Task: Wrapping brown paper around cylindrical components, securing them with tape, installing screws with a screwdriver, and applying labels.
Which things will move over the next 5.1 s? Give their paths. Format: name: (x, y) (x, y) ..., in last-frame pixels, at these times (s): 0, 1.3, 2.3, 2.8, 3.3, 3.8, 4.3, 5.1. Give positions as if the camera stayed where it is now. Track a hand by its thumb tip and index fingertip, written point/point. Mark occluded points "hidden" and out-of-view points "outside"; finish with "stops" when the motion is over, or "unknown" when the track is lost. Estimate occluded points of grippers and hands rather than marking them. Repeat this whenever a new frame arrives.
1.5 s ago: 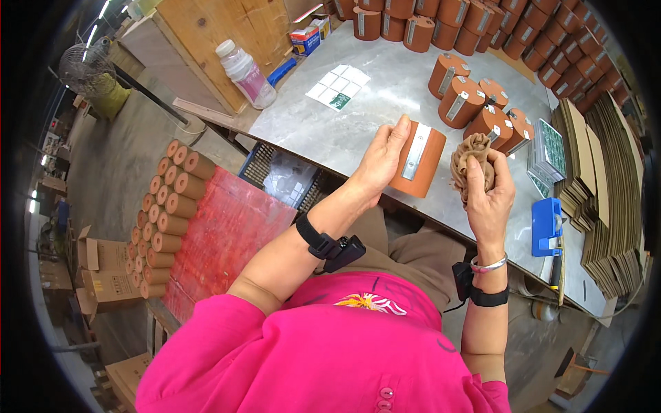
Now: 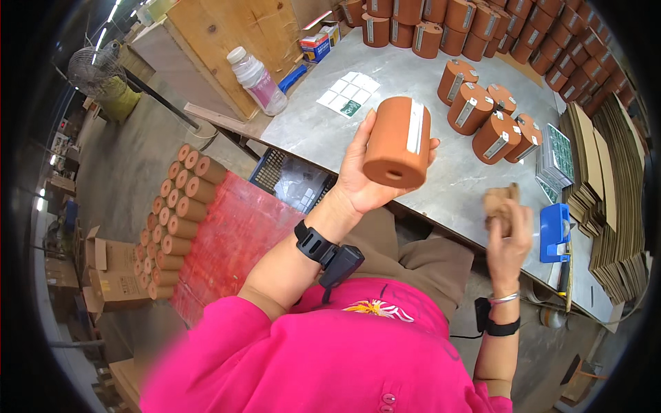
terracotta cylinder with metal strips: (398, 142) (428, 175) (437, 175) (440, 174) (437, 164) stops
white label backing sheet: (348, 93) (348, 93) (348, 93) (358, 91) (357, 122) (362, 146) (360, 147) (354, 151)
green label sticker: (350, 107) (350, 107) (350, 107) (357, 112) (394, 136) (410, 180) (409, 184) (406, 168)
left hand: (364, 110)/(417, 120) (399, 141)/(431, 152) (395, 122)/(386, 107) (354, 103)/(338, 97) (376, 133)/(383, 128) (396, 174)/(396, 157) (399, 170)/(399, 163) (359, 177)/(360, 161)
right hand: (495, 220)/(502, 201) (411, 209)/(456, 174) (425, 200)/(448, 167) (430, 199)/(453, 162) (403, 178)/(415, 157) (409, 191)/(416, 175) (414, 192)/(419, 183) (432, 173)/(432, 172)

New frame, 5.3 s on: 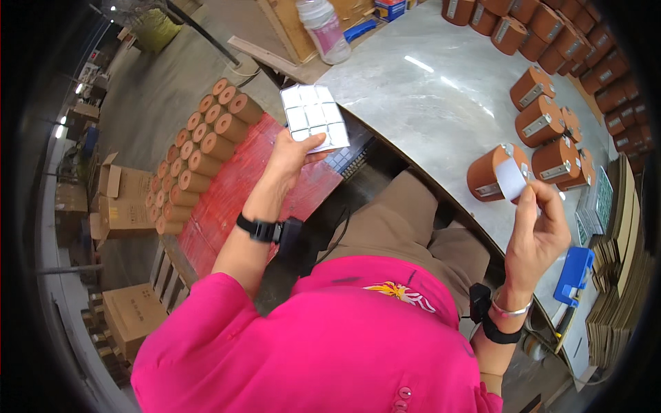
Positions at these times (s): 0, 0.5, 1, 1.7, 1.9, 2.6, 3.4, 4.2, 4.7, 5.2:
terracotta cylinder with metal strips: (494, 172) (494, 172) (494, 172) (494, 172) (494, 172) (492, 203) (493, 206) (483, 242) (383, 167) (439, 178)
white label backing sheet: (314, 118) (341, 144) stops
green label sticker: (510, 179) (478, 197) (423, 188) (486, 218) (523, 232) (515, 217) (508, 217) (487, 241) (371, 154) (423, 174)
brown paper strip: (630, 245) (630, 245) (630, 245) (630, 245) (630, 245) (630, 245) (630, 245) (630, 245) (629, 238) (618, 149)
left hand: (327, 135)/(328, 126) (327, 142)/(324, 146) (416, 173)/(417, 194) (454, 209)/(460, 186) (477, 194)/(481, 139) (502, 169)/(502, 177) (506, 186)/(500, 175) (481, 240)/(494, 220) (370, 154)/(395, 152) (423, 178)/(454, 146)
right hand: (525, 188)/(523, 185) (501, 213)/(500, 209) (435, 191)/(437, 187) (488, 214)/(491, 220) (521, 227)/(518, 233) (518, 210)/(510, 218) (508, 208)/(506, 220) (520, 232)/(520, 237) (613, 264)/(616, 280) (598, 234)/(618, 231)

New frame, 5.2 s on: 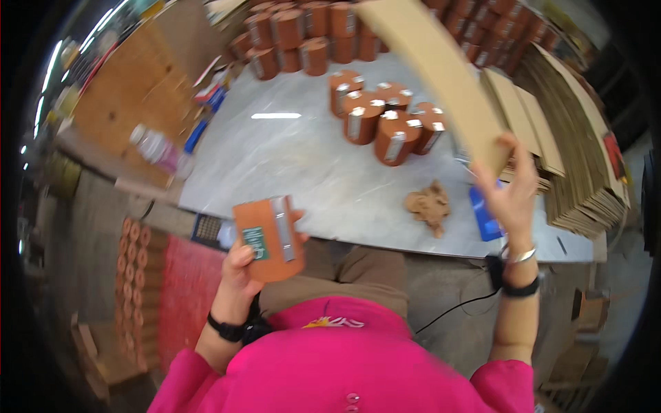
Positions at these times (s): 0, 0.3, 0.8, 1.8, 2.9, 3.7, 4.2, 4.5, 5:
terracotta cylinder with metal strips: (268, 239) (279, 215) (287, 189) (308, 190) (303, 183) (304, 185) (293, 165) (313, 143) (308, 153)
green label sticker: (254, 244) (277, 213) (302, 202) hidden hidden hidden hidden hidden hidden
brown paper strip: (439, 77) (299, 189) (310, 211) (313, 216) (294, 184) (294, 178) (288, 168) (312, 143) (309, 153)
left hand: (248, 249)/(278, 202) (269, 216)/(286, 196) (296, 212)/(281, 171) (309, 195)/(294, 163) (296, 185)/(286, 174) (291, 174)/(289, 172) (270, 169)/(262, 163) (301, 167)/(298, 163) (316, 160)/(301, 156)
right hand: (473, 165)/(500, 141) (336, 249)/(346, 207) (357, 240)/(338, 220) (359, 242)/(341, 223) (300, 173)/(307, 164) (304, 164)/(305, 145) (299, 190)/(288, 147) (297, 153)/(297, 142) (281, 150)/(290, 127)

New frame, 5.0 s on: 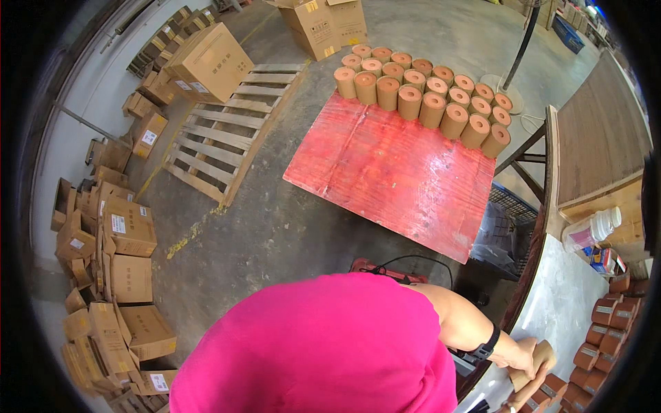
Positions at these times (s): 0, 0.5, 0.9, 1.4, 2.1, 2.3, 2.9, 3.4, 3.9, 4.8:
terracotta cylinder with metal strips: (533, 364) (516, 401) outside outside outside outside outside outside outside outside
brown paper strip: (533, 366) (511, 401) (501, 408) outside outside outside outside outside outside outside
left hand: (526, 378)/(533, 355) (489, 409)/(527, 386) outside/(512, 399) (475, 395)/(509, 382) (484, 411)/(505, 410) outside outside outside outside outside
right hand: (547, 350)/(555, 346) (507, 390)/(525, 398) (482, 399)/(497, 408) (489, 380)/(505, 389) outside outside outside outside outside outside

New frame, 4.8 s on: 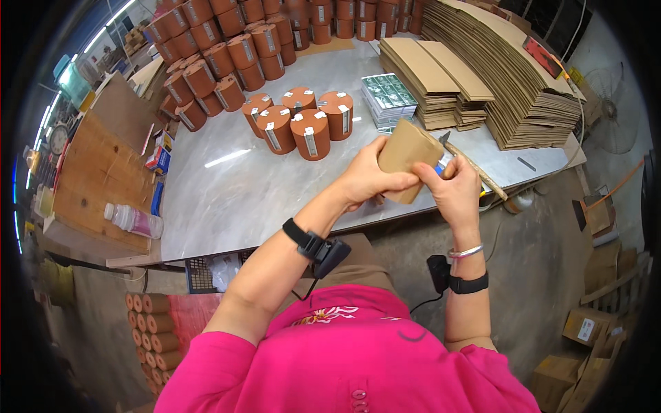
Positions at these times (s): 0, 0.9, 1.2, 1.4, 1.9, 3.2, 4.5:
terracotta cylinder with metal strips: (409, 160) (176, 322) (200, 364) (207, 376) (200, 380) outside outside
crumpled brown rag: (369, 182) (369, 182) (369, 182) (369, 182) hidden (349, 172) (303, 160)
brown paper strip: (409, 160) (173, 318) (193, 360) (210, 375) (205, 380) outside outside
terracotta cylinder with metal strips: (311, 134) (311, 134) (311, 134) (311, 134) (311, 134) (311, 134) (291, 191)
left hand: (413, 178)/(402, 147) (174, 304)/(191, 281) (197, 356)/(203, 345) (208, 375)/(209, 363) (212, 358)/(219, 380) (212, 347)/(215, 343) (308, 211)/(276, 172)
right hand: (425, 164)/(442, 178) (296, 239)/(276, 211) (292, 224)/(277, 207) (286, 211)/(277, 194) (270, 219)/(272, 206) (341, 174)/(340, 153) (316, 167)/(312, 155)

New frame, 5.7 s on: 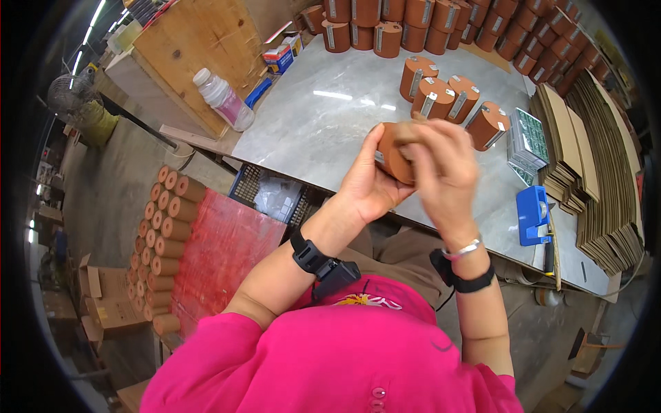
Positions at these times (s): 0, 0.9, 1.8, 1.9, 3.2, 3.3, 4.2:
crumpled brown rag: (412, 134) (436, 171) (410, 170) (411, 163) (487, 194) stops
terracotta cylinder with metal strips: (398, 153) (387, 147) (400, 162) (397, 164) (428, 178) (425, 179) (440, 166)
left hand: (374, 122)/(407, 134) (353, 114)/(391, 126) (382, 136)/(409, 143) (384, 138)/(409, 145) (387, 141)/(408, 146) (394, 144)/(416, 149) (381, 134)/(405, 140)
right hand: (424, 150)/(424, 133) (426, 190)/(426, 174) (419, 175)/(421, 156) (412, 168)/(412, 150) (430, 197)/(432, 169) (432, 199)/(431, 169) (424, 187)/(445, 162)

